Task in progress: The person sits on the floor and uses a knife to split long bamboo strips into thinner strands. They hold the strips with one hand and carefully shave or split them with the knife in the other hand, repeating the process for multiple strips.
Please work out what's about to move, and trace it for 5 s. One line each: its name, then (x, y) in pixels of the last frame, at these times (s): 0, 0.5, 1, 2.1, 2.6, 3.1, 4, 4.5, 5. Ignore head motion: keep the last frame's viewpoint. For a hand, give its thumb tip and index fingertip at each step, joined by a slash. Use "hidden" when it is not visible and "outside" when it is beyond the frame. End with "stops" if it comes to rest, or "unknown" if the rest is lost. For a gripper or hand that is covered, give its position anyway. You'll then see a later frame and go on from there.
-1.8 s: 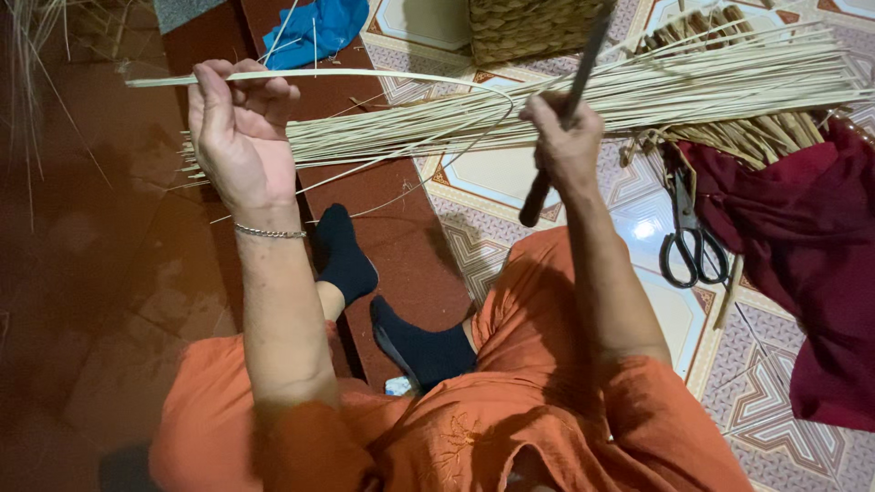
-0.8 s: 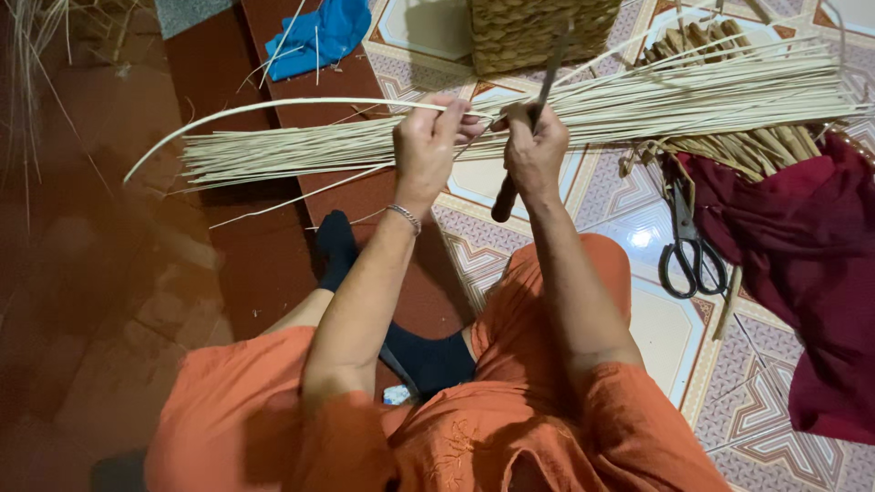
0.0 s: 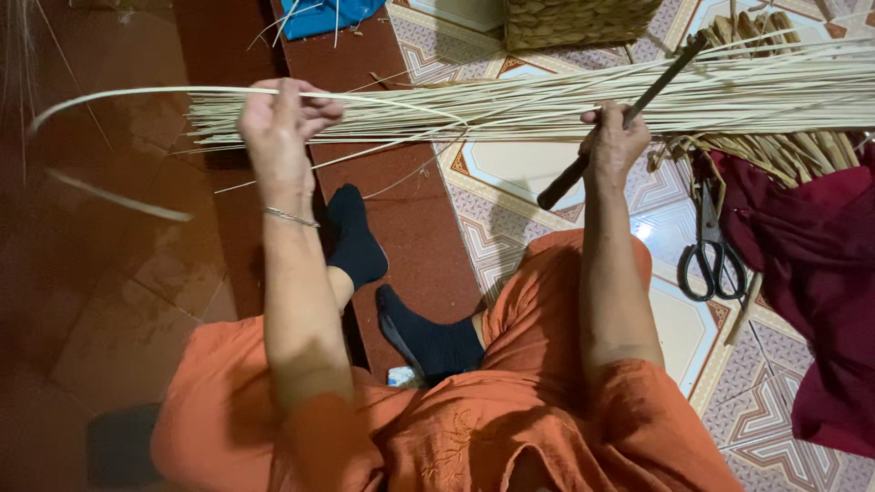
knife with wooden handle: (622, 120) (613, 136) (522, 136) (542, 145) (476, 184) (468, 187) (437, 127) (483, 118) (496, 119)
long thin bamboo strip: (294, 93) (304, 76) (311, 70) (345, 128) (348, 129) (353, 128) (404, 152) (400, 141) (443, 130)
left hand: (288, 78)/(301, 85) (295, 62)/(310, 71) (318, 63)/(341, 63) (368, 125)/(374, 126) (379, 124)/(385, 123) (384, 128)/(396, 122) (493, 121)/(504, 76) (415, 116)/(418, 118) (446, 131)/(449, 129)
right hand: (608, 100)/(603, 108) (607, 105)/(586, 107) (498, 120)/(496, 132) (527, 122)/(520, 132) (481, 148)/(462, 160) (471, 150)/(456, 163) (430, 124)/(443, 112) (462, 115)/(474, 81) (477, 131)/(497, 110)

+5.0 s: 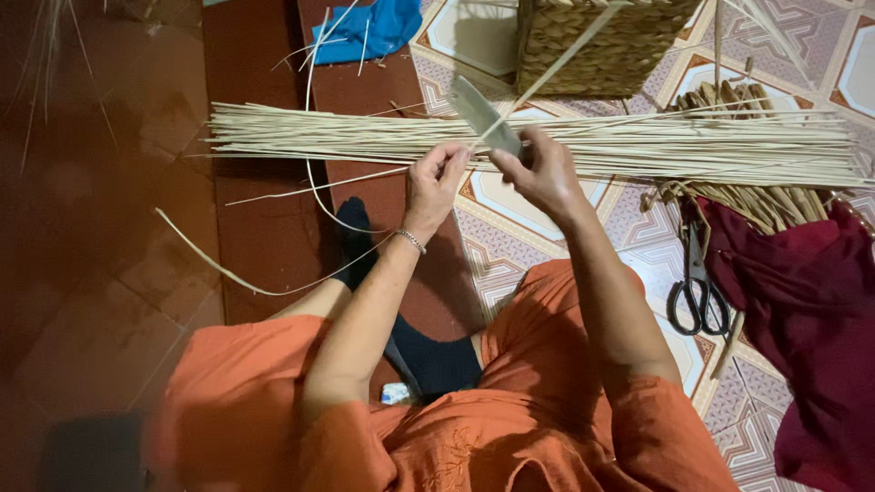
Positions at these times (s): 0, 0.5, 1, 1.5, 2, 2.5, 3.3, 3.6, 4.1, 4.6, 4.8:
knife with wooden handle: (513, 148) (527, 196) (518, 212) (528, 216) (556, 200) (597, 188) (636, 177) (718, 189) (630, 219) (780, 266) (777, 259)
long thin bamboo strip: (462, 153) (496, 171) (486, 193) (494, 199) (485, 210) (456, 214) (435, 215) (436, 181) (469, 221) (429, 203) (430, 181)
left hand: (465, 154)/(468, 153) (492, 177)/(491, 172) (483, 201)/(482, 199) (490, 202)/(490, 199) (479, 212)/(479, 209) (435, 222)/(438, 219) (389, 223)/(396, 223) (418, 190)/(424, 185) (552, 196)/(555, 185) (431, 201)/(431, 199) (443, 184)/(443, 182)
right hand: (495, 156)/(513, 139) (519, 172)/(517, 156) (512, 187)/(513, 180) (523, 190)/(522, 184) (554, 175)/(553, 174) (600, 161)/(597, 160) (654, 147)/(646, 136) (734, 160)/(720, 132) (635, 193)/(631, 174) (788, 213)/(793, 210) (790, 216)/(792, 218)

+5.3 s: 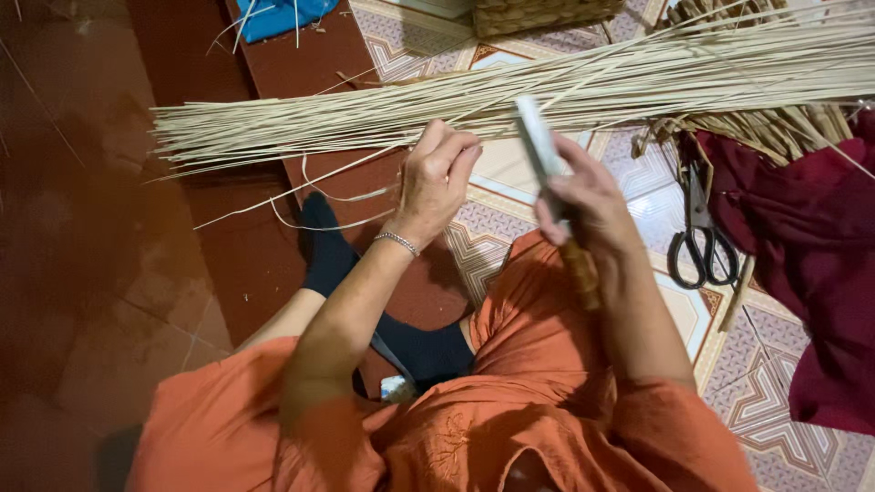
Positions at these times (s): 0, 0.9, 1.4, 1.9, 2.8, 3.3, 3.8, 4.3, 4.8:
knife with wooden handle: (558, 202) (426, 210) (465, 194) (432, 219) (484, 170) (457, 199) (498, 171) (502, 167) (473, 193)
long thin bamboo strip: (476, 139) (416, 147) (392, 190) (431, 167) (403, 178) (414, 186) (427, 176) (428, 164) (414, 185)
left hand: (472, 149)/(473, 144) (375, 185)/(378, 180) (367, 203)/(369, 201) (386, 200)/(382, 199) (375, 201)/(377, 198) (394, 205)/(394, 206) (375, 216)/(377, 217) (372, 210)/(380, 200) (382, 210)/(383, 208)
right hand: (557, 176)/(543, 142) (415, 193)/(406, 173) (458, 167)/(458, 149) (423, 200)/(423, 184) (477, 147)/(481, 142) (452, 178)/(451, 167) (498, 146)/(500, 134) (504, 141)/(505, 126) (464, 170)/(464, 163)

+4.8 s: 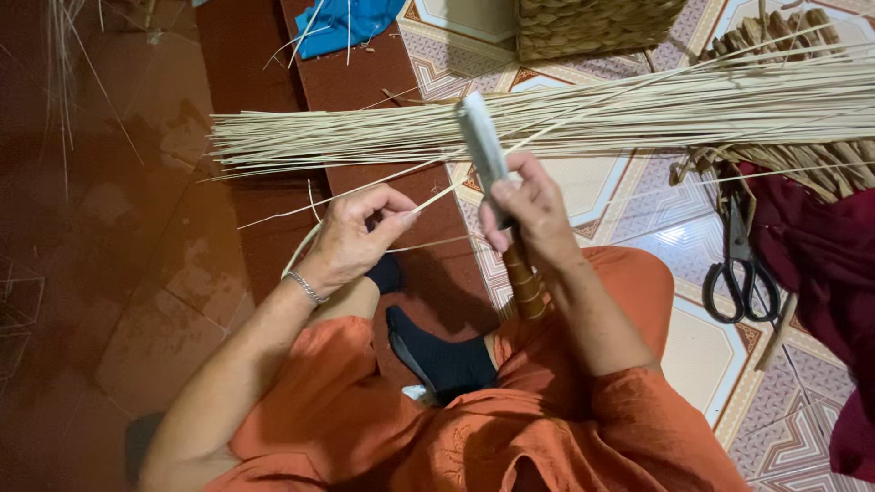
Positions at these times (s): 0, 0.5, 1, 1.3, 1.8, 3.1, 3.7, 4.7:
knife with wooden handle: (502, 205) (489, 215) (502, 202) (530, 179) (476, 222) (483, 224) (512, 197) (550, 175)
long thin bamboo strip: (444, 194) (441, 201) (445, 203) (454, 200) (441, 208) (439, 213) (441, 206) (438, 203)
left hand: (412, 216)/(413, 215) (417, 221)/(418, 221) (417, 230)/(419, 230) (414, 236)/(414, 239) (427, 220)/(427, 215) (420, 226)/(417, 226) (393, 235)/(393, 236) (374, 239)/(376, 238)
right hand: (494, 182)/(494, 175) (484, 193)/(483, 177) (501, 176)/(503, 160) (527, 151)/(526, 144) (474, 203)/(472, 189) (474, 204)/(471, 193) (511, 169)/(509, 170) (550, 148)/(550, 145)

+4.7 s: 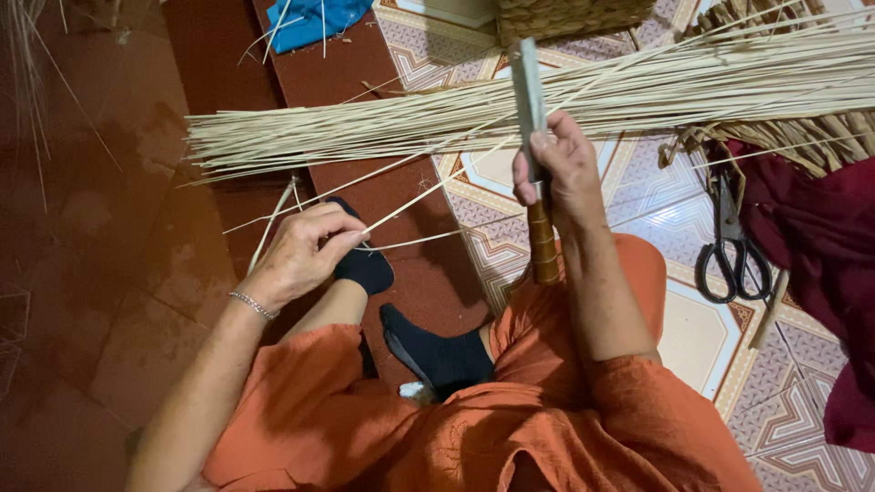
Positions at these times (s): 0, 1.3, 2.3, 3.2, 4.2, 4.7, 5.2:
knife with wooden handle: (536, 161) (586, 146) (619, 210) (601, 176) (546, 182) (574, 167) (518, 198)
long thin bamboo strip: (424, 195) (217, 209) (297, 79) (455, 130) (504, 150) (474, 172) (492, 179)
left hand: (360, 235)/(362, 233) (385, 417)/(359, 404) outside (330, 160)/(339, 157) (490, 158)/(490, 152) (439, 184)/(438, 181) (479, 188)/(479, 182)
right hand: (535, 133)/(534, 130) (594, 108)/(588, 107) (626, 223)/(582, 164) (600, 135)/(579, 90) (534, 156)/(534, 145) (578, 137)/(574, 135) (515, 176)/(511, 164)

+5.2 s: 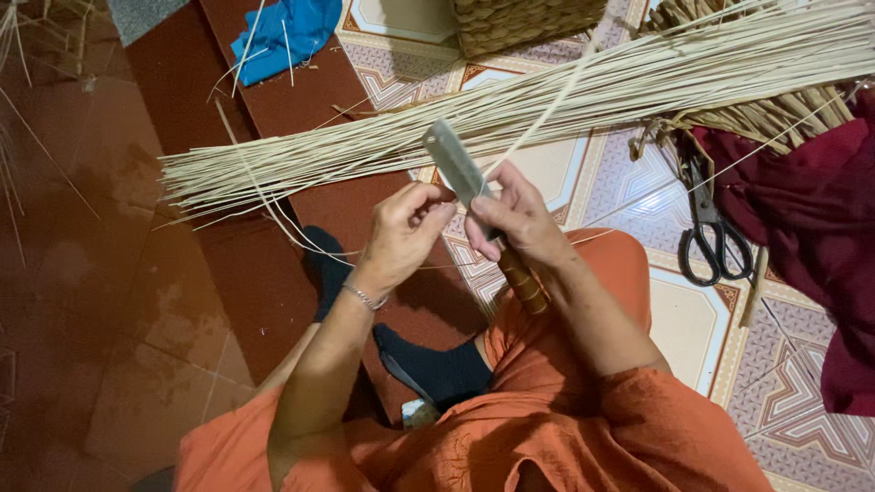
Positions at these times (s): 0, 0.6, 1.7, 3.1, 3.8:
knife with wooden handle: (485, 216) (544, 180) (542, 182) (485, 223) (500, 208)
long thin bamboo strip: (458, 200) (445, 208) (448, 215) (421, 220) (435, 213)
left hand: (447, 209)/(447, 202) (420, 226)/(420, 226) (430, 225)/(433, 216) (455, 198)/(453, 197) (454, 203)/(454, 200)
right hand: (479, 196)/(476, 183) (541, 154)/(539, 143) (535, 157)/(539, 147) (477, 203)/(469, 182) (493, 189)/(489, 185)

